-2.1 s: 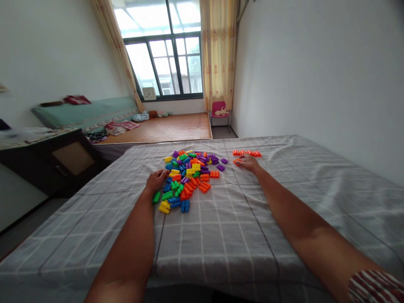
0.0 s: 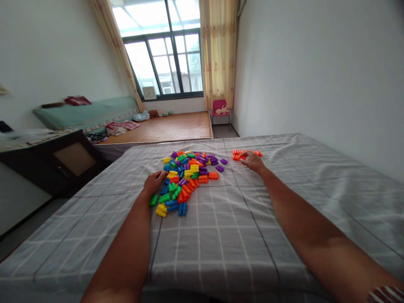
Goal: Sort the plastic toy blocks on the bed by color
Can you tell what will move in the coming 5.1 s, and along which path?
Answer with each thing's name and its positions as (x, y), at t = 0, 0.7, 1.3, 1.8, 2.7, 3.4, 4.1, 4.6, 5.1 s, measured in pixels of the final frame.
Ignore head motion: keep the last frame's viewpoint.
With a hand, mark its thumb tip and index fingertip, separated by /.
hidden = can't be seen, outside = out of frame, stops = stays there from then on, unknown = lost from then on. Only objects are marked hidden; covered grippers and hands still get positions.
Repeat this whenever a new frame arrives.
orange three-peg block: (213, 175) (213, 175) (214, 175) (247, 159) stops
orange two-peg block: (203, 179) (203, 179) (203, 179) (203, 179) (203, 179) (210, 181) (252, 150) (251, 153) (248, 153)
right hand: (239, 160)/(240, 157) (242, 162)/(237, 160) (216, 179)/(211, 174) (247, 163)/(247, 159) (247, 158)/(244, 155) (213, 187)/(207, 182) (252, 150)/(253, 148) (249, 150)/(254, 149) (193, 171)/(191, 166)

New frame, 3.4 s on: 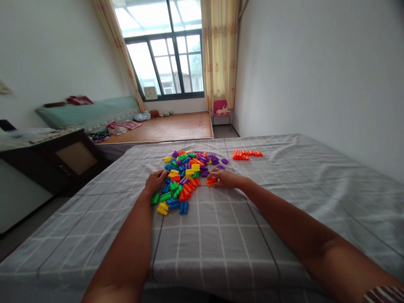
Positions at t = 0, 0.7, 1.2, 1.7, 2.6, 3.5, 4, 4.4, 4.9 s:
orange two-peg block: (211, 180) (253, 150) (251, 153) (249, 153) (249, 153) hidden hidden hidden hidden
orange toy block: hidden hidden hidden (198, 157) (195, 161) (245, 147) hidden hidden hidden
orange toy block: hidden hidden hidden hidden hidden (202, 172) (202, 172) (202, 172) (207, 164)
yellow three-peg block: hidden hidden (195, 168) (195, 166) (209, 180) stops
right hand: (214, 186)/(208, 181) (252, 150)/(254, 148) (250, 150)/(254, 149) (194, 171)/(192, 165) (197, 166)/(192, 164) (243, 151)/(244, 148) (217, 155)/(216, 152) (204, 172)/(200, 167) (207, 169)/(208, 166)

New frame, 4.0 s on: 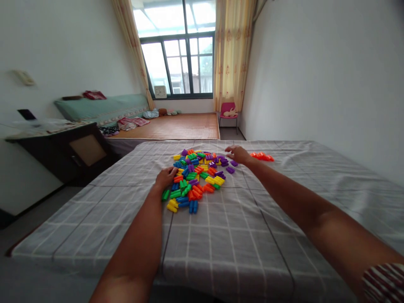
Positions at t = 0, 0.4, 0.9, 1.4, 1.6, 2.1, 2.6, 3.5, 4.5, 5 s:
orange toy block: (211, 172) (211, 172) (217, 164) (246, 147) (247, 151) (247, 153) (246, 154) (246, 154) hidden hidden
orange toy block: hidden hidden hidden hidden hidden hidden hidden (226, 174) (255, 153) (270, 154)
right hand: (228, 156)/(226, 153) (214, 172)/(210, 167) (216, 169)/(217, 166) (244, 152)/(245, 147) (248, 156)/(247, 151) (247, 154)/(246, 152) (210, 158)/(210, 155) (226, 179)/(225, 173) (257, 157)/(256, 151) (272, 157)/(268, 153)

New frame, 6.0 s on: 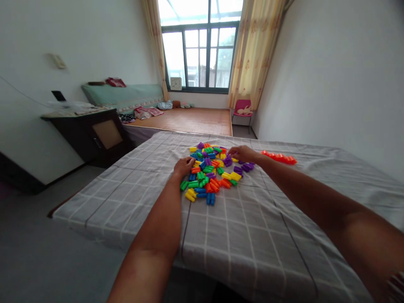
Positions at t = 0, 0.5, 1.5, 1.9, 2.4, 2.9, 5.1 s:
orange toy block: (220, 170) (224, 167) (283, 164) (280, 164) stops
yellow three-peg block: (235, 176) (235, 176) (235, 176) (235, 176) (234, 174) (253, 171) (274, 175)
yellow three-peg block: (227, 176) (227, 176) (227, 176) (227, 176) (227, 176) (244, 174) hidden
left hand: (194, 160)/(195, 162) (194, 160)/(195, 161) (194, 159)/(194, 161) (194, 160)/(194, 161) (194, 161)/(195, 161) (208, 156)/(210, 154) (186, 161)/(188, 162)
right hand: (232, 156)/(228, 155) (226, 170)/(223, 166) (288, 169)/(288, 169) (284, 163)/(281, 160) (234, 180)/(229, 171) (252, 179)/(248, 165) (229, 170)/(222, 164)

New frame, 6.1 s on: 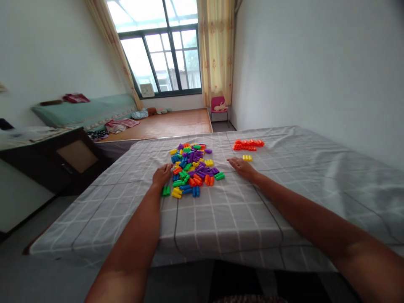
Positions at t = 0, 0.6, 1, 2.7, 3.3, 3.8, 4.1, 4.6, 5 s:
yellow three-peg block: (209, 162) (209, 162) (209, 162) (209, 162) (221, 154) (253, 159) stops
left hand: (171, 165)/(175, 166) (171, 167)/(173, 168) (171, 167)/(172, 168) (176, 163)/(175, 165) (176, 163)/(177, 164) (177, 163)/(177, 164) (177, 164)/(177, 164) (178, 163)/(179, 165) (181, 162)/(183, 162)
right hand: (229, 161)/(225, 162) (245, 157)/(241, 157) (251, 158)/(249, 154) (245, 149)/(246, 146) (224, 159)/(222, 155) (256, 160)/(254, 156) (255, 162)/(252, 156) (230, 164)/(226, 161) (223, 168)/(220, 168)

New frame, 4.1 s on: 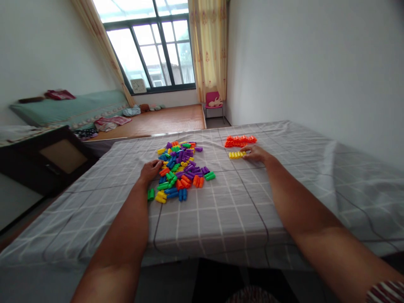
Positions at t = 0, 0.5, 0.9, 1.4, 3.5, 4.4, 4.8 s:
left hand: (163, 162)/(164, 163) (164, 162)/(166, 164) (167, 160)/(170, 160) (170, 144)/(167, 145) (193, 149)/(194, 149) (174, 174)/(174, 169) (158, 156)/(161, 155)
right hand: (244, 158)/(241, 152) (217, 161)/(214, 158) (211, 165)/(208, 165) (211, 165)/(208, 167) (211, 166)/(208, 168) (215, 168)/(211, 169) (215, 166)/(212, 166)

